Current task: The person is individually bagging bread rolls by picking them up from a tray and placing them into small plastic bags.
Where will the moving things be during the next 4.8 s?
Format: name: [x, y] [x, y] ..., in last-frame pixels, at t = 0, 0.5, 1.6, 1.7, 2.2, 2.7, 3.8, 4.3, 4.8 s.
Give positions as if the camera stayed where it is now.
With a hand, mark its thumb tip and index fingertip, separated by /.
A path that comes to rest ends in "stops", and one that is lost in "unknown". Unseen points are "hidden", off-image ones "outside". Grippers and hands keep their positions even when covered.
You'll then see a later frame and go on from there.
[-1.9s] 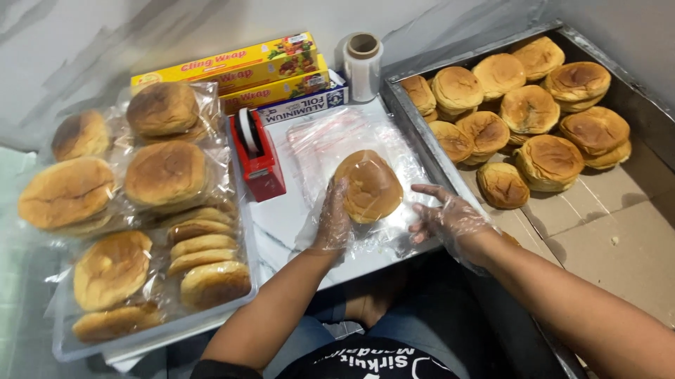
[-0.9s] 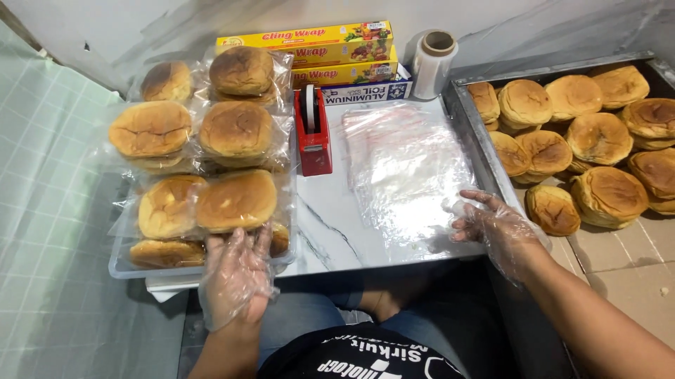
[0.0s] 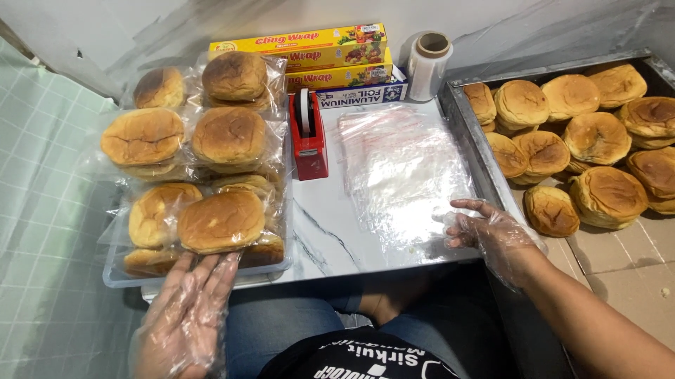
bagged golden bread roll: [220, 221] [224, 205] [229, 200] stops
clear plastic bag: [406, 197] [406, 197] [406, 197] [406, 197] [408, 198] [414, 200] [432, 226] [439, 233] [435, 246]
left hand: [189, 284]/[192, 252] [187, 265]/[178, 234] [418, 201]/[407, 176] [422, 200]/[413, 174] [391, 211]/[411, 181] [429, 185]/[422, 172] [440, 180]/[430, 161] [429, 187]/[426, 189] [422, 184]/[427, 191]
right hand: [459, 219]/[454, 203] [456, 220]/[452, 206] [462, 216]/[456, 203] [463, 215]/[457, 203] [470, 213]/[462, 202] [490, 188]/[452, 205] [476, 202]/[479, 188] [482, 206]/[479, 194] [465, 232]/[461, 218]

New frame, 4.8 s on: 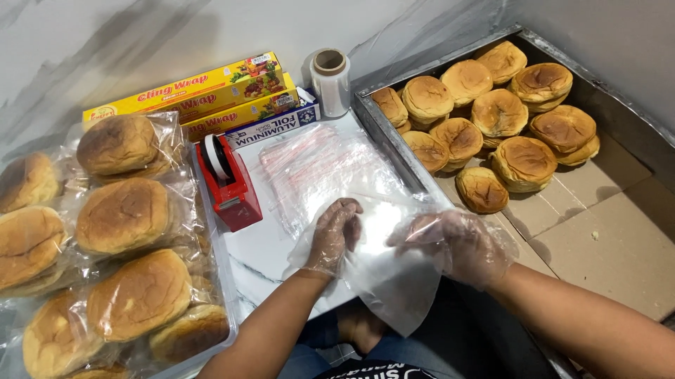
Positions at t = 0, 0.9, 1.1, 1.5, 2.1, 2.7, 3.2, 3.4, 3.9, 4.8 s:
clear plastic bag: [390, 256] [422, 235] [402, 230] [404, 219] [396, 205] [370, 230] [365, 244] [365, 245] [378, 231] [377, 238]
left hand: [353, 207]/[360, 212] [355, 260]/[373, 200] [401, 285]/[394, 198] [348, 224]/[379, 201] [387, 240]/[334, 199] [382, 232]/[382, 225] [404, 254]/[404, 222] [391, 243]/[401, 224] [346, 216]/[353, 195] [352, 214]/[362, 194]
right hand: [405, 246]/[399, 232] [433, 225]/[430, 206] [428, 207]/[417, 193] [405, 223]/[414, 207] [425, 228]/[421, 213] [396, 245]/[394, 232] [391, 267]/[387, 250] [383, 252]/[384, 249] [428, 223]/[420, 208] [486, 261]/[482, 247]

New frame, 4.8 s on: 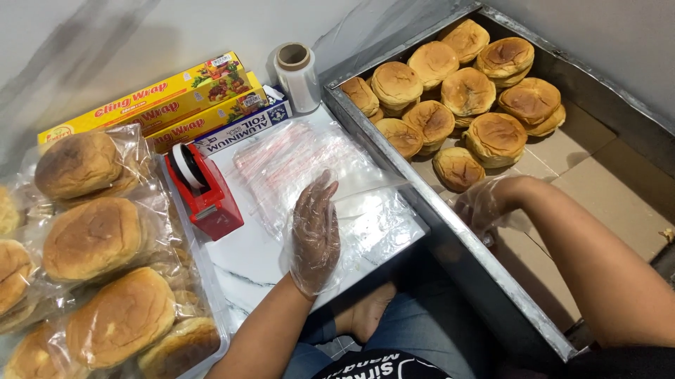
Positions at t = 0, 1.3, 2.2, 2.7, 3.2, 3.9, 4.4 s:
clear plastic bag: [359, 226] [347, 228] [350, 201] [357, 196] [360, 197] [361, 179] [372, 193]
round browned bread roll: hidden [424, 224] [361, 192] [364, 188] [356, 196] [338, 188] [368, 201]
left hand: [331, 205]/[338, 184] [335, 201]/[342, 182] [388, 248]/[402, 218] [352, 242]/[333, 196] [348, 195]/[341, 180] [347, 197]/[333, 168] [333, 196]/[317, 175]
right hand: [469, 236]/[464, 223] [439, 194]/[425, 185] [398, 220]/[391, 216] [398, 211]/[386, 185] [389, 215]/[373, 175] [386, 211]/[382, 167] [412, 179]/[393, 169]

